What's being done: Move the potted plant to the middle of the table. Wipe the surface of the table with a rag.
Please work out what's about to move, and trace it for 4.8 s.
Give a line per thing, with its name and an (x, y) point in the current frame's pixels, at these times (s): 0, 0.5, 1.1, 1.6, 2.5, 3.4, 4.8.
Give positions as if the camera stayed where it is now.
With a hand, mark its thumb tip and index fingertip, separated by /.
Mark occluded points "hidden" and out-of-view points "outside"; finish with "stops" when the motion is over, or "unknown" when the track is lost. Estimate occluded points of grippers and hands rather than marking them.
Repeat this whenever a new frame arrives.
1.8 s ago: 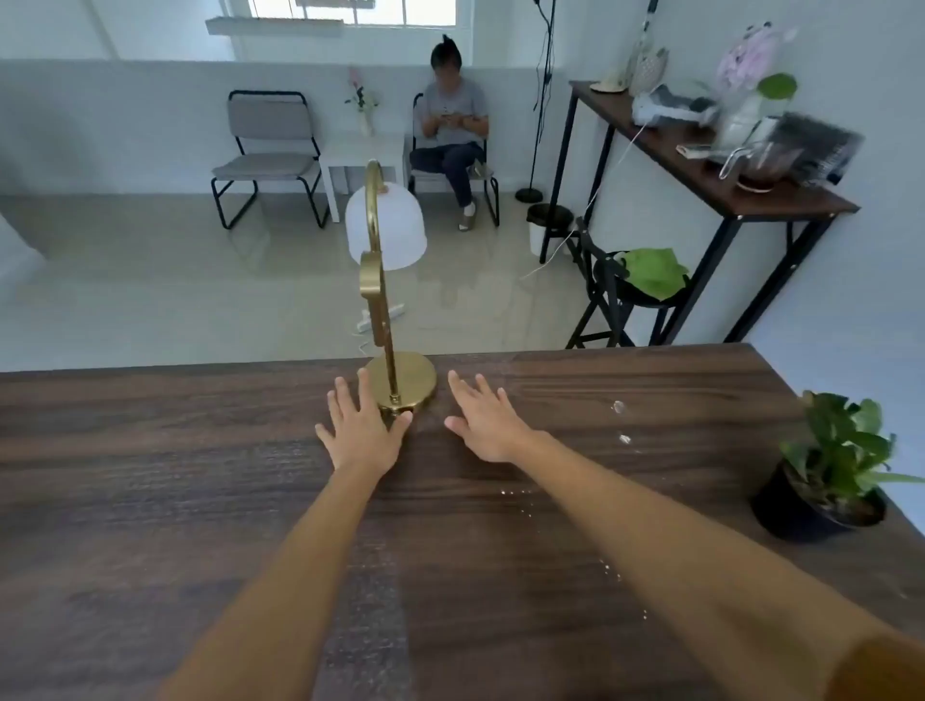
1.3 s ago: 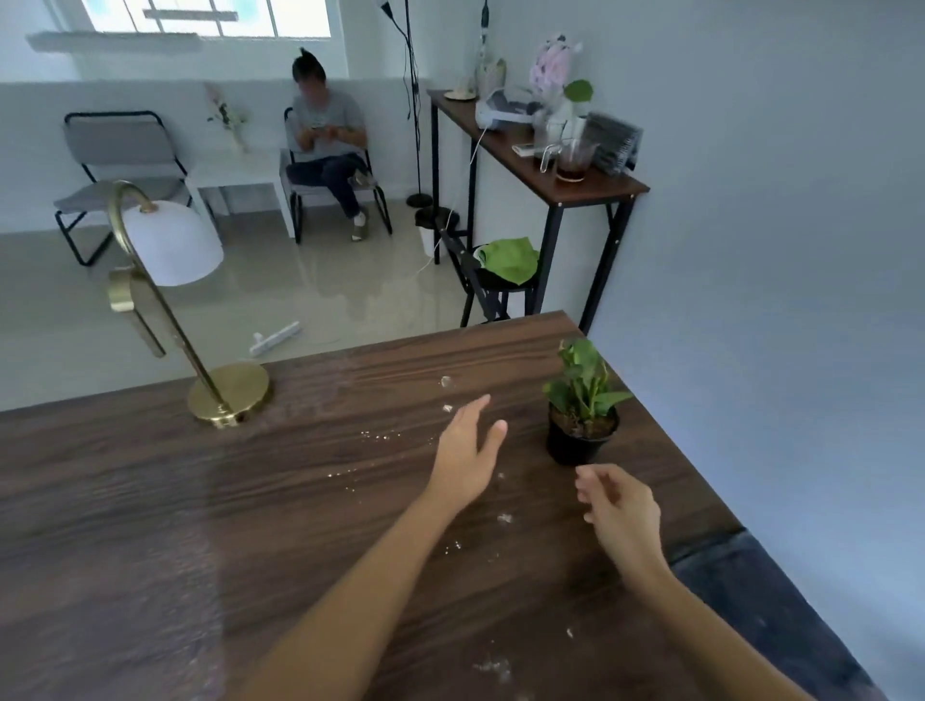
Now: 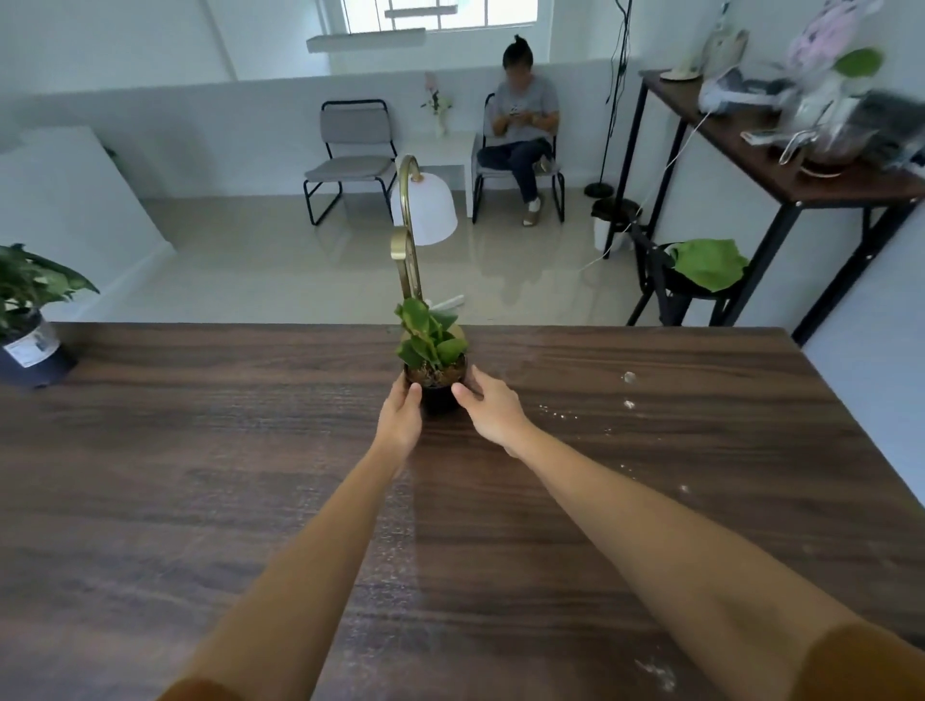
dark gray folded rag: outside outside outside outside outside (618, 518) (913, 584)
left hand: (415, 382)/(409, 366) (486, 568)/(467, 523) (492, 631)/(466, 568) (482, 623)/(466, 566) (402, 610)/(386, 559) (368, 616)/(364, 564) (551, 550)/(494, 508)
right hand: (453, 384)/(468, 370) (801, 563)/(781, 543) (860, 607)/(885, 560) (626, 699)/(613, 619) (859, 686)/(865, 618) (575, 487)/(602, 457) (838, 543)/(859, 506)

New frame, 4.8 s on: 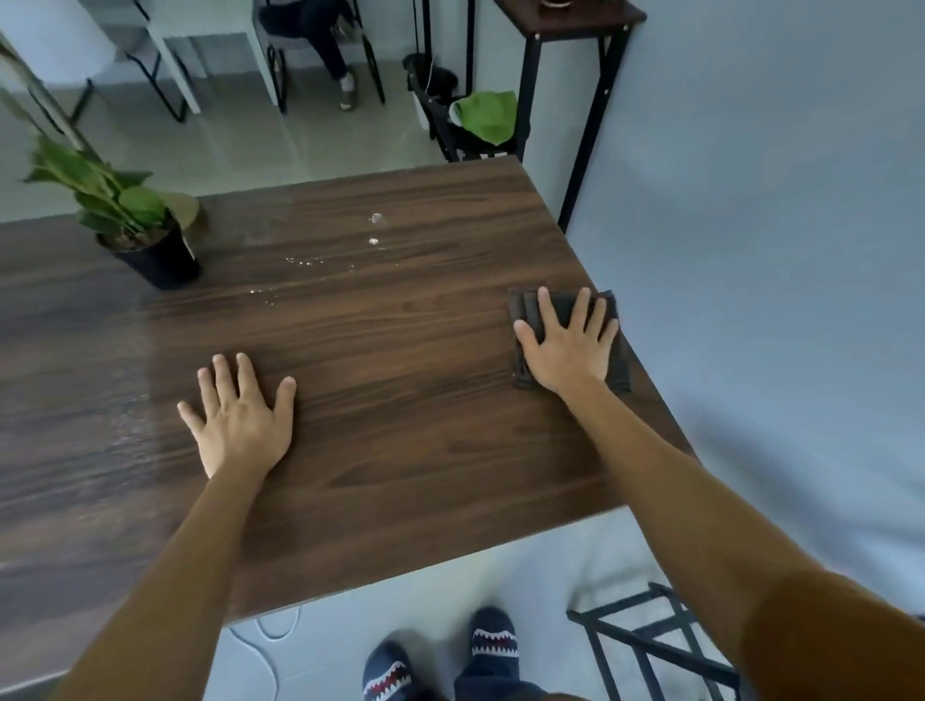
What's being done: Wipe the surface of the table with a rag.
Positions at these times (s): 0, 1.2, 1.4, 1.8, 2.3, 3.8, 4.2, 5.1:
dark gray folded rag: (568, 340) (522, 317) (540, 227) (342, 217) (480, 201) (279, 227) (327, 283) (394, 276)
left hand: (288, 380)/(238, 359) (273, 351)/(224, 340) (278, 352)/(230, 345) (279, 345)/(233, 343) (272, 348)/(222, 339) (190, 346)/(156, 333) (188, 345)/(149, 329) (180, 351)/(153, 332)
right hand: (523, 323)/(549, 295) (494, 307)/(502, 275) (506, 203)/(530, 189) (318, 218)/(317, 199) (446, 194)/(462, 175) (246, 228)/(247, 206) (305, 286)/(299, 256) (342, 265)/(378, 243)

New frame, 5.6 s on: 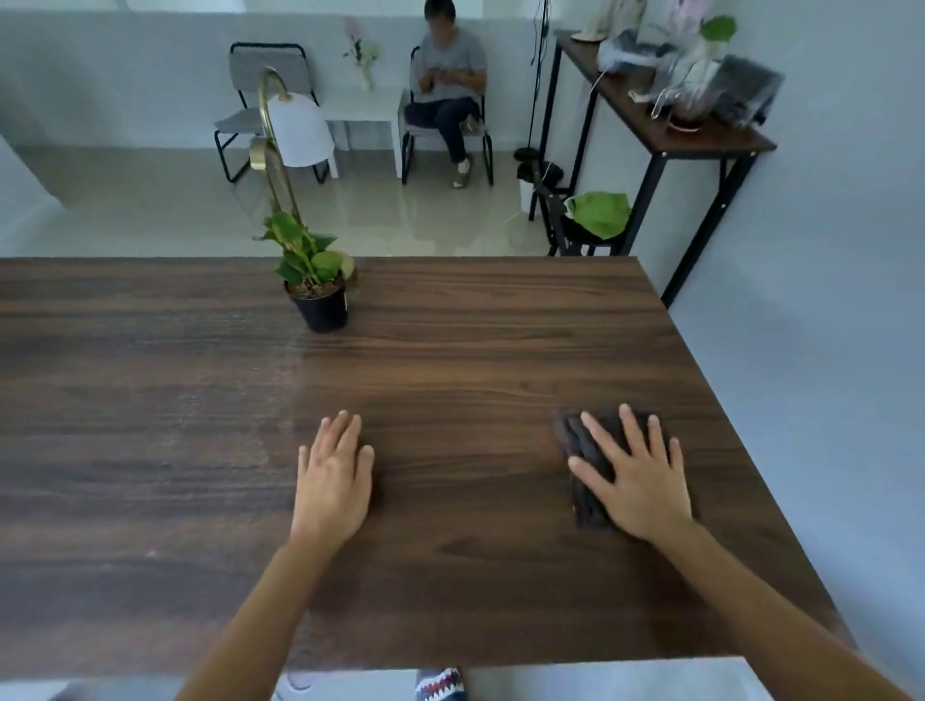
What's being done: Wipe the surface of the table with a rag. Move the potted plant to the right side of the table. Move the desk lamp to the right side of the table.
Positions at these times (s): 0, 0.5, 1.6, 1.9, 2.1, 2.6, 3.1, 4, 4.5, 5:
small green plant in black pot: (315, 279) (315, 279) (318, 280) (377, 277) (474, 249) (623, 232) (629, 243) stops
dark gray folded rag: (610, 465) (656, 550) (698, 512) (709, 502) stops
brass desk lamp with white shade: (282, 176) (282, 176) (282, 176) (282, 176) (282, 176) hidden hidden (290, 178) (294, 183) (308, 185)
left hand: (364, 444)/(354, 414) (411, 486)/(378, 448) (301, 297)/(300, 286) (361, 289)/(356, 282) (459, 259)/(454, 252) (618, 239)/(616, 234) (596, 238)/(591, 239) (333, 292)/(295, 273) (348, 285)/(311, 262) (366, 296)/(326, 283)
right hand: (576, 460)/(589, 414) (629, 578)/(637, 502) (331, 289)/(332, 283) (392, 288)/(390, 279) (488, 262)/(488, 253) (643, 243)/(636, 236) (649, 232)/(670, 226) (332, 255)/(332, 245) (363, 280)/(362, 270) (366, 273)/(366, 260)

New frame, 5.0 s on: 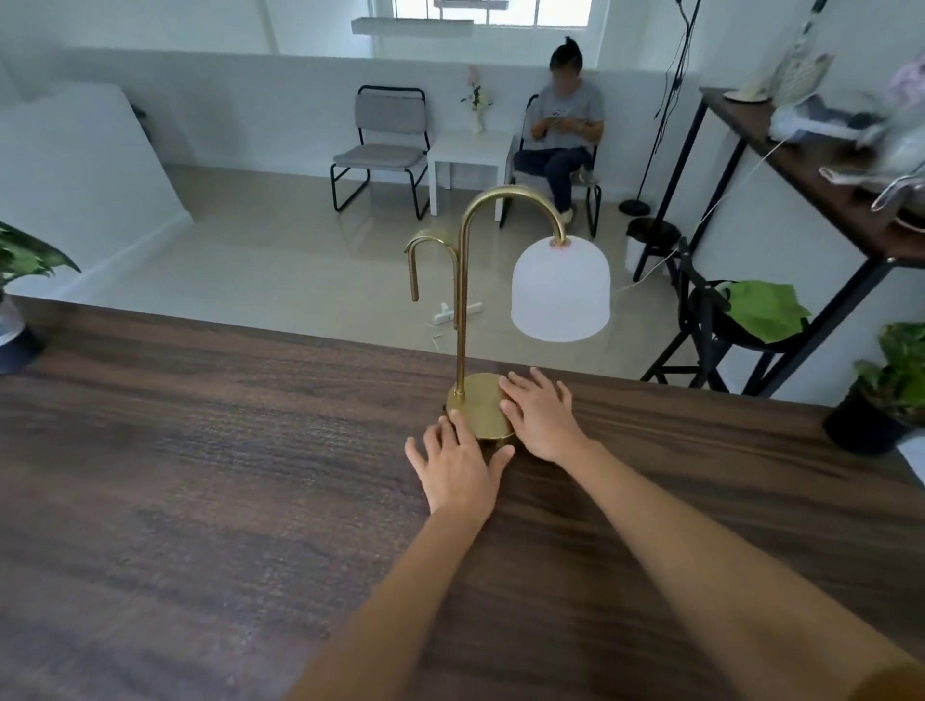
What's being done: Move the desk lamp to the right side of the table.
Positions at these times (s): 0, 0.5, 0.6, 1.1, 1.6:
brass desk lamp with white shade: (465, 304) (623, 335) (670, 341) (841, 340) (864, 329)
left hand: (507, 441)/(454, 408) (585, 454)/(564, 395) (622, 458)/(603, 399) (773, 459)/(737, 403) (790, 451)/(750, 393)
right hand: (504, 399)/(502, 376) (614, 454)/(621, 429) (652, 461)/(659, 435) (808, 463)/(811, 435) (825, 455)/(827, 427)

